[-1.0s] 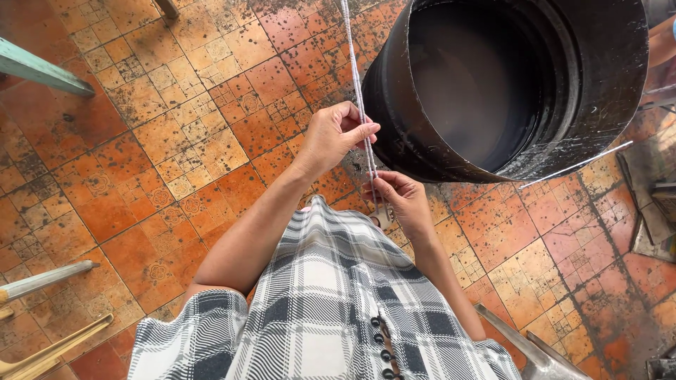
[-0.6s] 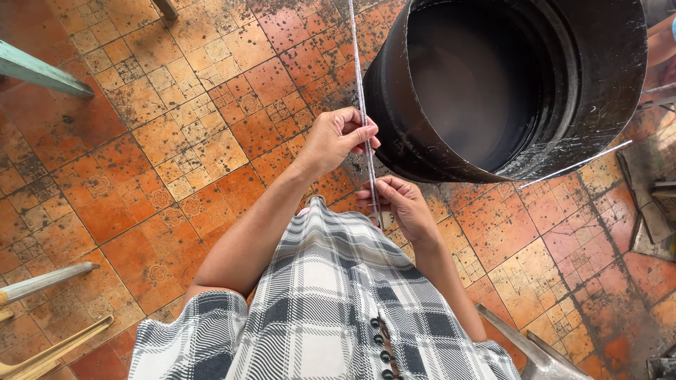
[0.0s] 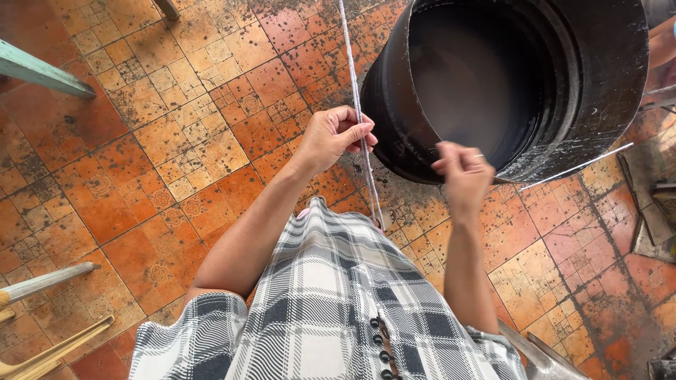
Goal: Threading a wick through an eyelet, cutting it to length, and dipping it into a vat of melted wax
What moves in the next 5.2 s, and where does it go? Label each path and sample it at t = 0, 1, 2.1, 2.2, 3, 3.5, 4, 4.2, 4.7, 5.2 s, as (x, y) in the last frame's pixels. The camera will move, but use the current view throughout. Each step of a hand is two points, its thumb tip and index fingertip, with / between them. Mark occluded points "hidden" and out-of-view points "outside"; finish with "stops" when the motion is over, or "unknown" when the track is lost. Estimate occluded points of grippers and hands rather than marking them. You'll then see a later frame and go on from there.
white waxed wick: (358, 111) (369, 109) (378, 105) (379, 104) (380, 105) (375, 105) (353, 98) (350, 97) (336, 90) (332, 87)
white waxed wick: (359, 111) (376, 104) (405, 93) (406, 93) (382, 103) (380, 100) (412, 99) (399, 98) (357, 102) (349, 101)
left hand: (372, 126)/(371, 125) (381, 137)/(380, 125) (382, 144)/(384, 119) (382, 143)/(384, 117) (390, 150)/(387, 126) (384, 145)/(381, 123) (363, 114)/(367, 104) (366, 115)/(366, 106) (373, 111)/(370, 103) (366, 107)/(364, 90)
right hand: (441, 146)/(438, 149) (381, 189)/(366, 178) (373, 191)/(372, 178) (374, 190)/(372, 176) (388, 181)/(370, 167) (375, 193)/(368, 171) (383, 181)/(374, 173) (387, 182)/(377, 176) (375, 194)/(369, 187) (374, 192)/(369, 185)

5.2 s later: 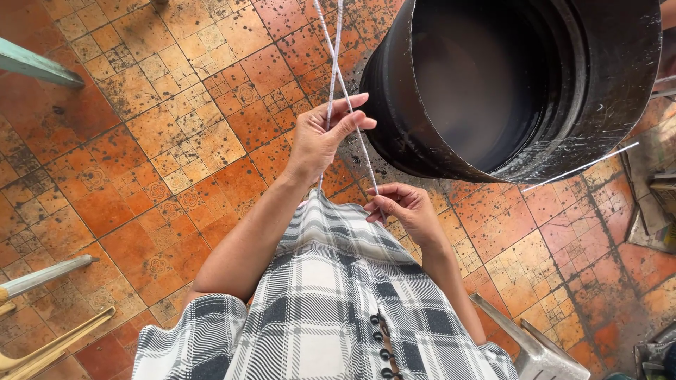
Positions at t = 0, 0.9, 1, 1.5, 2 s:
white waxed wick: (332, 93) (309, 95) (307, 95) (311, 99) (242, 105)
white waxed wick: (350, 106) (352, 133) (350, 137) (358, 139) (387, 151)
left hand: (369, 115)/(367, 96) (363, 135)/(363, 129) (365, 141)/(365, 136) (354, 134)/(362, 129) (304, 127)/(301, 105)
right hand: (376, 199)/(370, 191) (470, 170)/(469, 158) (473, 171)/(472, 159) (475, 177)/(473, 168) (484, 188)/(482, 182)

